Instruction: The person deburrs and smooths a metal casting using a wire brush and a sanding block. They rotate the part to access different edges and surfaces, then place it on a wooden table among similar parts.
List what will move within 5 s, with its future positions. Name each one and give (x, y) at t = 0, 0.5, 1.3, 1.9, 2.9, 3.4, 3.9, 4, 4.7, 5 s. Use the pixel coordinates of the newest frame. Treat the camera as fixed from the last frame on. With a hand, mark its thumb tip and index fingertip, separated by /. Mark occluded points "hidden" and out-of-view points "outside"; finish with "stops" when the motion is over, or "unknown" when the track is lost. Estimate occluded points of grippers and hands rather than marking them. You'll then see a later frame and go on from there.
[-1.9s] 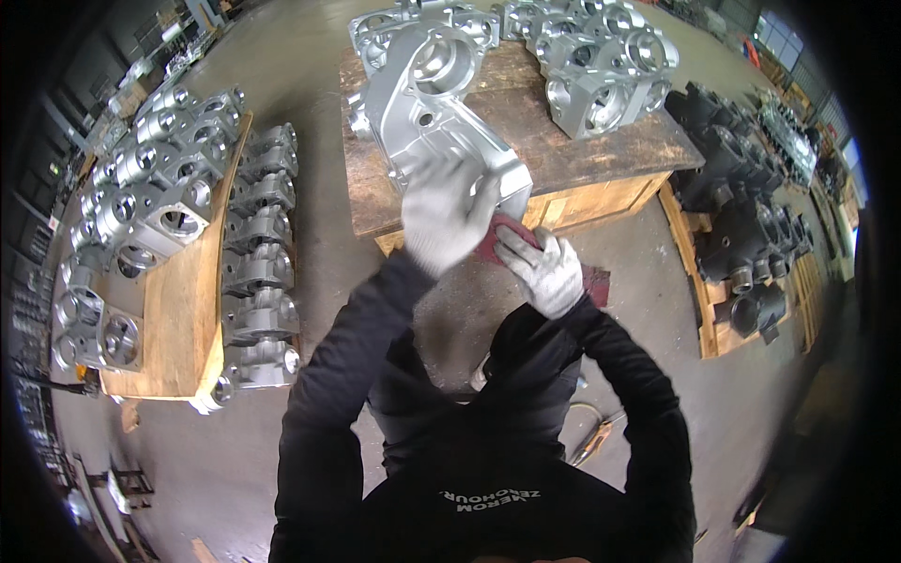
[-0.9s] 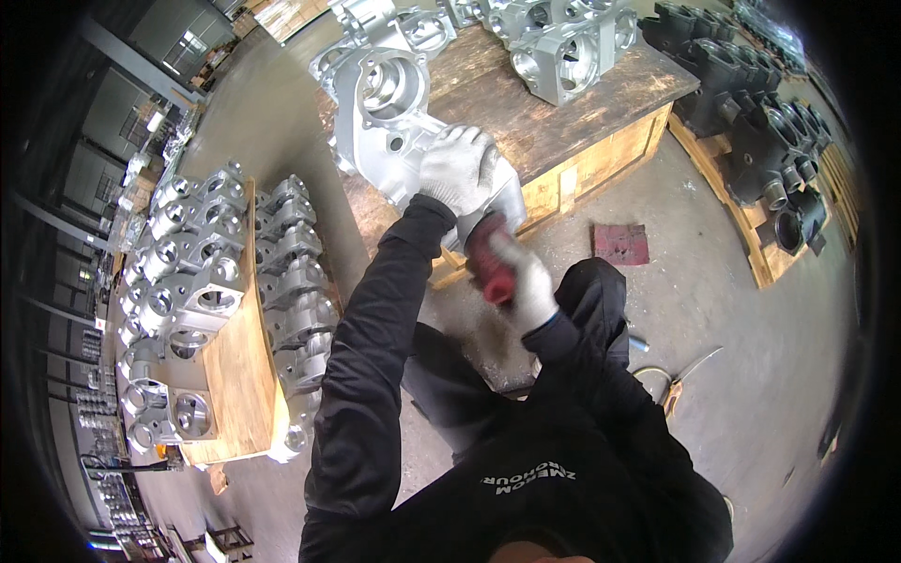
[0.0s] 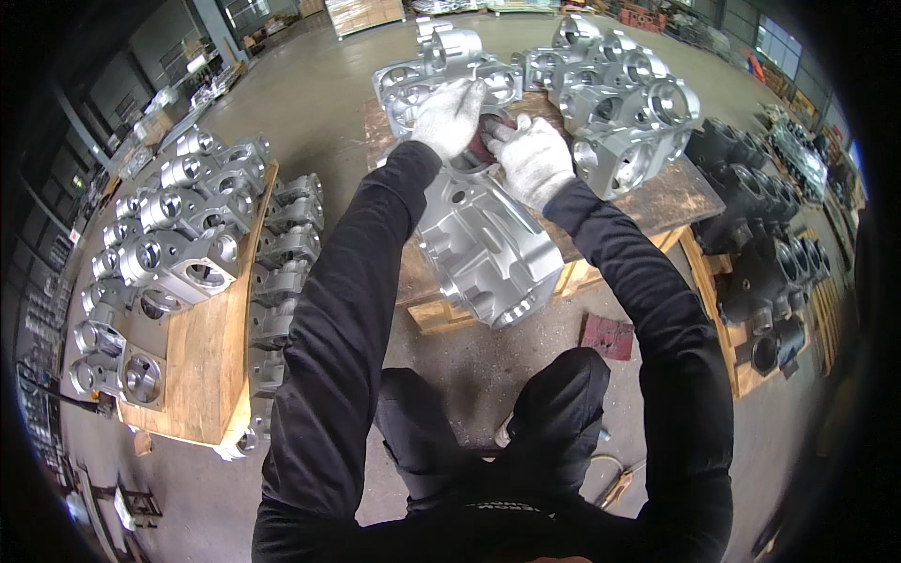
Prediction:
silver metal casting: (476, 218) (478, 219) (469, 221) (477, 219) (481, 230) (488, 248) (468, 211) (465, 213) (468, 209) (470, 204)
folded red abrasive pad: (487, 137) (479, 160) (481, 183) (477, 147) (579, 285) (455, 377) (433, 269) (434, 272) (385, 313) (384, 310)
left hand: (482, 91)/(477, 85) (462, 86)/(472, 92) (456, 87)/(461, 86) (460, 96)/(461, 92) (492, 91)/(476, 88) (532, 146)/(537, 120) (443, 150)/(430, 120) (406, 194)/(401, 175) (364, 213)/(375, 203) (363, 211)/(370, 198)
right hand: (502, 171)/(491, 147) (480, 188)/(478, 172) (480, 166)/(468, 174) (483, 184)/(482, 171) (568, 275)/(558, 263) (446, 372)/(441, 350) (436, 299)/(431, 273) (442, 302)/(435, 279) (389, 295)/(389, 284) (393, 299)/(390, 282)

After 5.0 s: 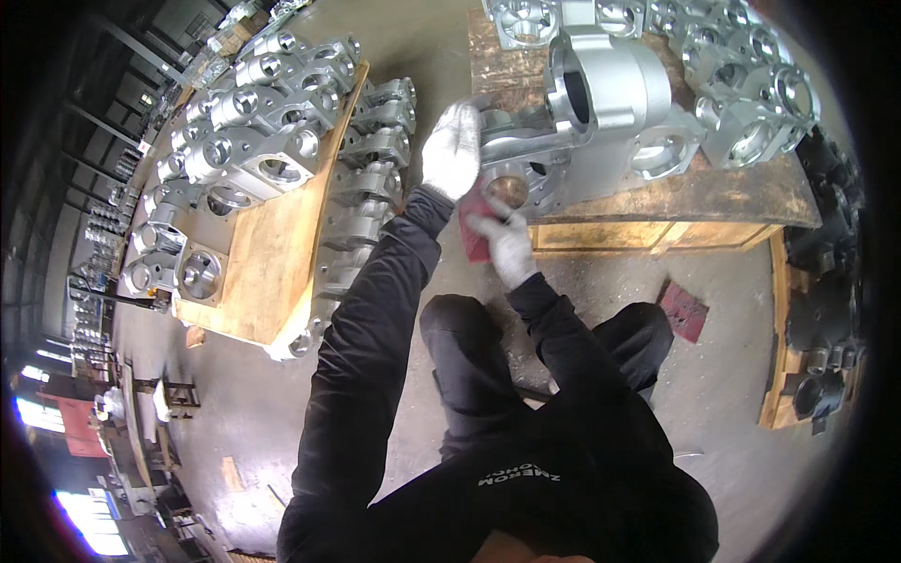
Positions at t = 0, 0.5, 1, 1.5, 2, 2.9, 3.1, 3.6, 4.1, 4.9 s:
silver metal casting: (588, 129) (582, 133) (582, 132) (575, 135) (584, 134) (592, 147) (593, 148) (588, 145) (583, 138) (555, 129)
folded red abrasive pad: (476, 225) (545, 228) (542, 182) (537, 185) (539, 205) (660, 166) (631, 184) (621, 186) (613, 181) (655, 195)
left hand: (469, 115)/(477, 102) (541, 227)/(543, 218) (544, 176)/(531, 163) (533, 189)/(529, 173) (536, 228)/(531, 206) (674, 129)/(644, 116) (655, 129)/(626, 116) (622, 115)/(605, 106) (607, 120)/(615, 110) (653, 178)/(652, 167)
right hand: (488, 215)/(486, 196) (576, 220)/(574, 202) (662, 66)/(657, 69) (655, 76)/(663, 75) (646, 169)/(670, 147) (657, 184)/(665, 174) (635, 194)/(637, 185) (613, 201)/(618, 183) (604, 190)/(610, 178) (675, 126)/(683, 124)

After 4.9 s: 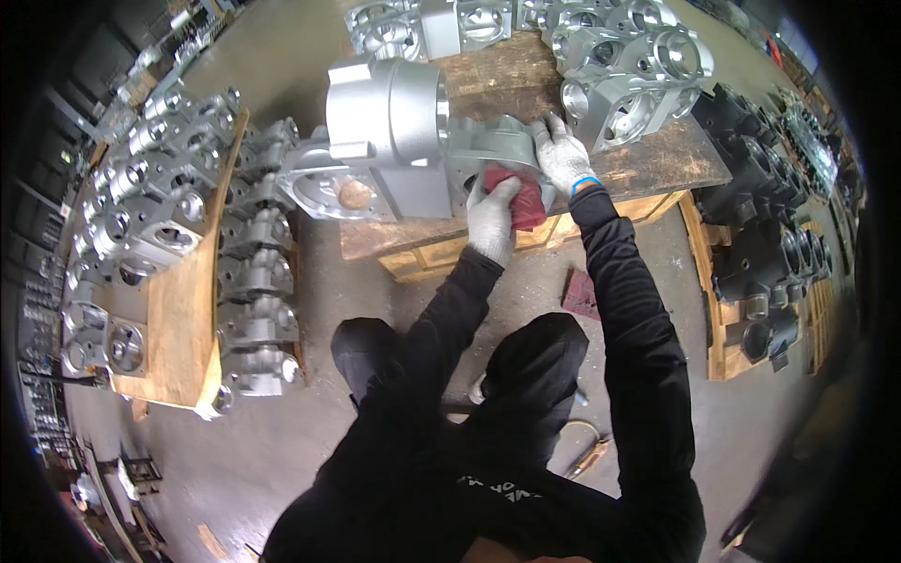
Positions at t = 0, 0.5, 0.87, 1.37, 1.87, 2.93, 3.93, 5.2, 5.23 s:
folded red abrasive pad: (518, 197) (526, 204) (530, 194) (513, 193) (571, 251) (513, 268) (550, 199) (416, 98) (425, 104)
left hand: (513, 180)/(512, 169) (521, 199)/(524, 192) (525, 204)/(528, 199) (505, 177)/(507, 165) (546, 241)/(508, 204) (347, 43)/(307, 44) (364, 42)/(335, 43) (354, 46)/(327, 45) (353, 45)/(326, 45)
right hand: (535, 120)/(549, 116) (541, 134)/(549, 118) (543, 137)/(545, 126) (547, 127)/(563, 116) (581, 247)/(563, 231) (506, 270)/(502, 243) (552, 232)/(537, 197) (441, 128)/(435, 92) (447, 138)/(440, 100)

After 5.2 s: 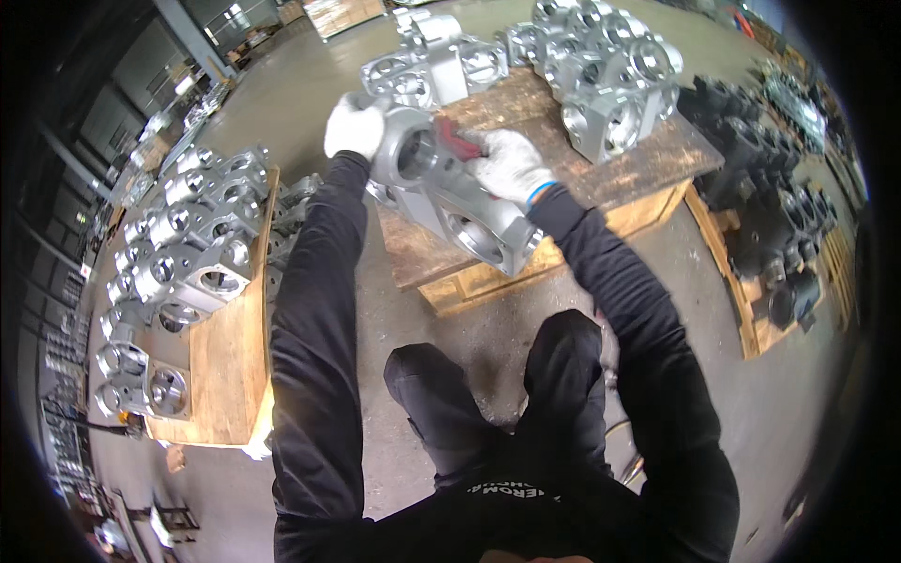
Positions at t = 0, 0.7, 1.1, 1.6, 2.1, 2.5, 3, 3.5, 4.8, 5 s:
silver metal casting: (445, 190) (415, 162) (438, 202) (255, 341) (172, 322) (184, 334) (191, 321) (191, 321) hidden hidden
silver metal casting: (619, 110) (619, 110) (619, 110) (619, 110) (619, 110) (619, 110) (619, 110) (608, 102) (387, 155) (383, 157)
folded red abrasive pad: (458, 139) (619, 311) hidden hidden hidden hidden hidden hidden (616, 410) (616, 410)
left hand: (388, 95)/(360, 97) (388, 118)/(383, 117) (401, 163)/(407, 191) (209, 309)/(230, 325) (157, 329)/(170, 341) (171, 360)/(180, 364) (225, 362)/(214, 363) (409, 250)/(394, 234) (317, 88)/(314, 64) (312, 82)/(303, 69)
right hand: (480, 165)/(468, 135) (615, 311)/(624, 310) (573, 215)/(550, 237) (400, 284)/(399, 309) (252, 291)/(261, 307) (253, 313)/(271, 322) (502, 229)/(517, 246) (580, 135)/(591, 143) (570, 408)/(589, 410) (570, 432)/(587, 433)

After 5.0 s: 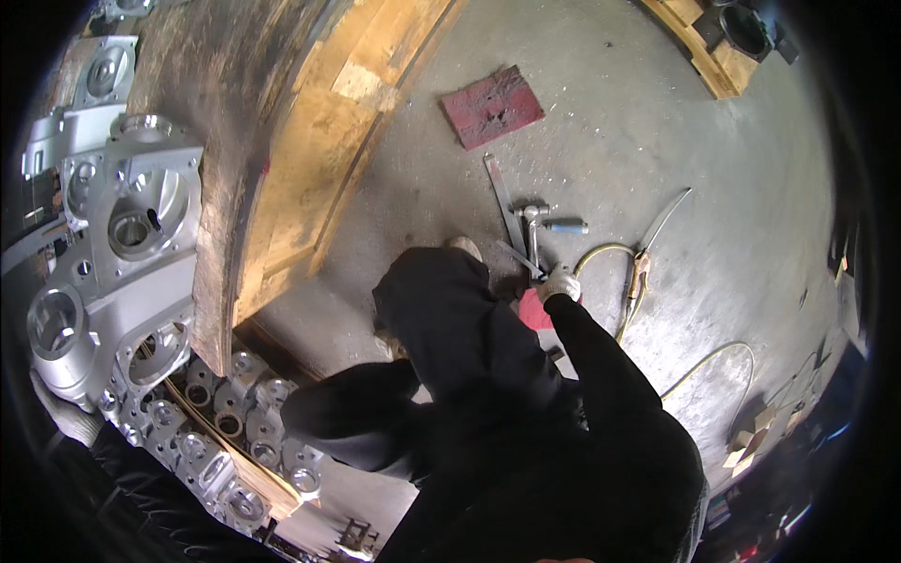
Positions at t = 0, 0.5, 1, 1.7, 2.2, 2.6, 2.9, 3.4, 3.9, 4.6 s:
silver metal casting: (120, 274) (133, 279) (101, 326) (98, 327) (102, 359) (103, 349) (102, 349) (104, 358) (99, 372) (120, 290)
metal hand file: (527, 263) (580, 195) (124, 238) (99, 200) (113, 207) (122, 178) (111, 162) (130, 172) (168, 163) (134, 133)
left hand: (45, 376)/(37, 362) (73, 330)/(34, 336) (32, 321)/(32, 312) (31, 315)/(35, 298) (54, 306)/(54, 297) (59, 293)/(70, 302) (68, 303)/(66, 307) (66, 325)/(64, 320) (73, 325)/(70, 327) (43, 317)/(50, 303)
right hand: (535, 282)/(556, 270) (575, 219)/(591, 208) (190, 284)/(144, 259) (170, 250)/(113, 224) (178, 252)/(116, 224) (183, 222)/(129, 193) (187, 228)/(145, 183) (184, 247)/(152, 195) (235, 217)/(169, 170) (209, 160)/(170, 135)

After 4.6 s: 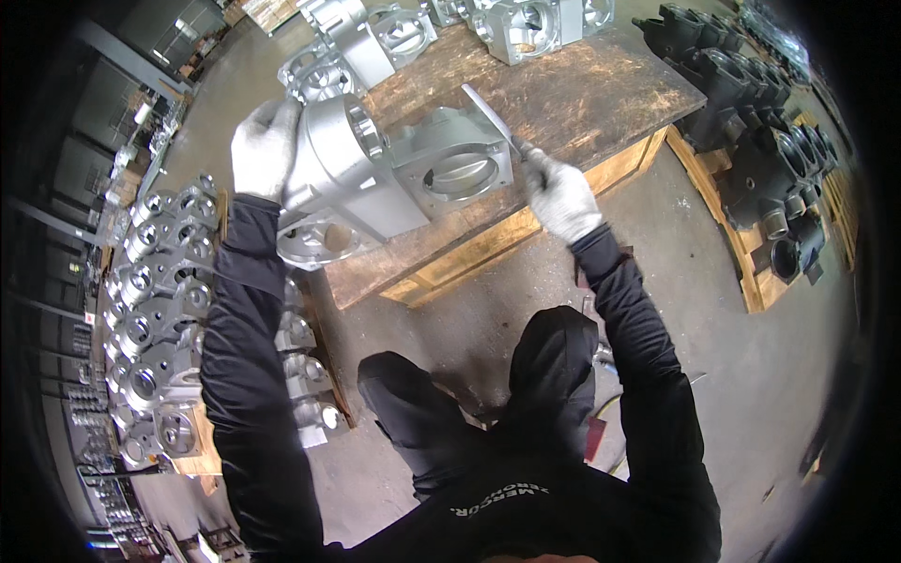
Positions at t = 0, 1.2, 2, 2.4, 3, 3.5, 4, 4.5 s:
silver metal casting: (377, 176) (374, 167) (371, 163) (365, 170) (342, 226) (338, 250) (344, 249) (348, 233)
metal hand file: (497, 122) (476, 99) (479, 96) (475, 92) (480, 110) (447, 148) (402, 144) (415, 148)
left hand: (291, 105)/(291, 108) (286, 108)/(297, 113) (288, 110)/(293, 117) (293, 111)/(296, 112) (336, 241)/(327, 219) (369, 278)/(354, 253) (368, 283)/(359, 257) (334, 239)/(329, 215)
right hand: (537, 183)/(528, 152) (523, 146)/(509, 124) (517, 138)/(501, 112) (511, 126)/(497, 106) (504, 133)/(505, 117) (491, 169)/(481, 153) (432, 165)/(429, 160) (428, 171)/(440, 164)

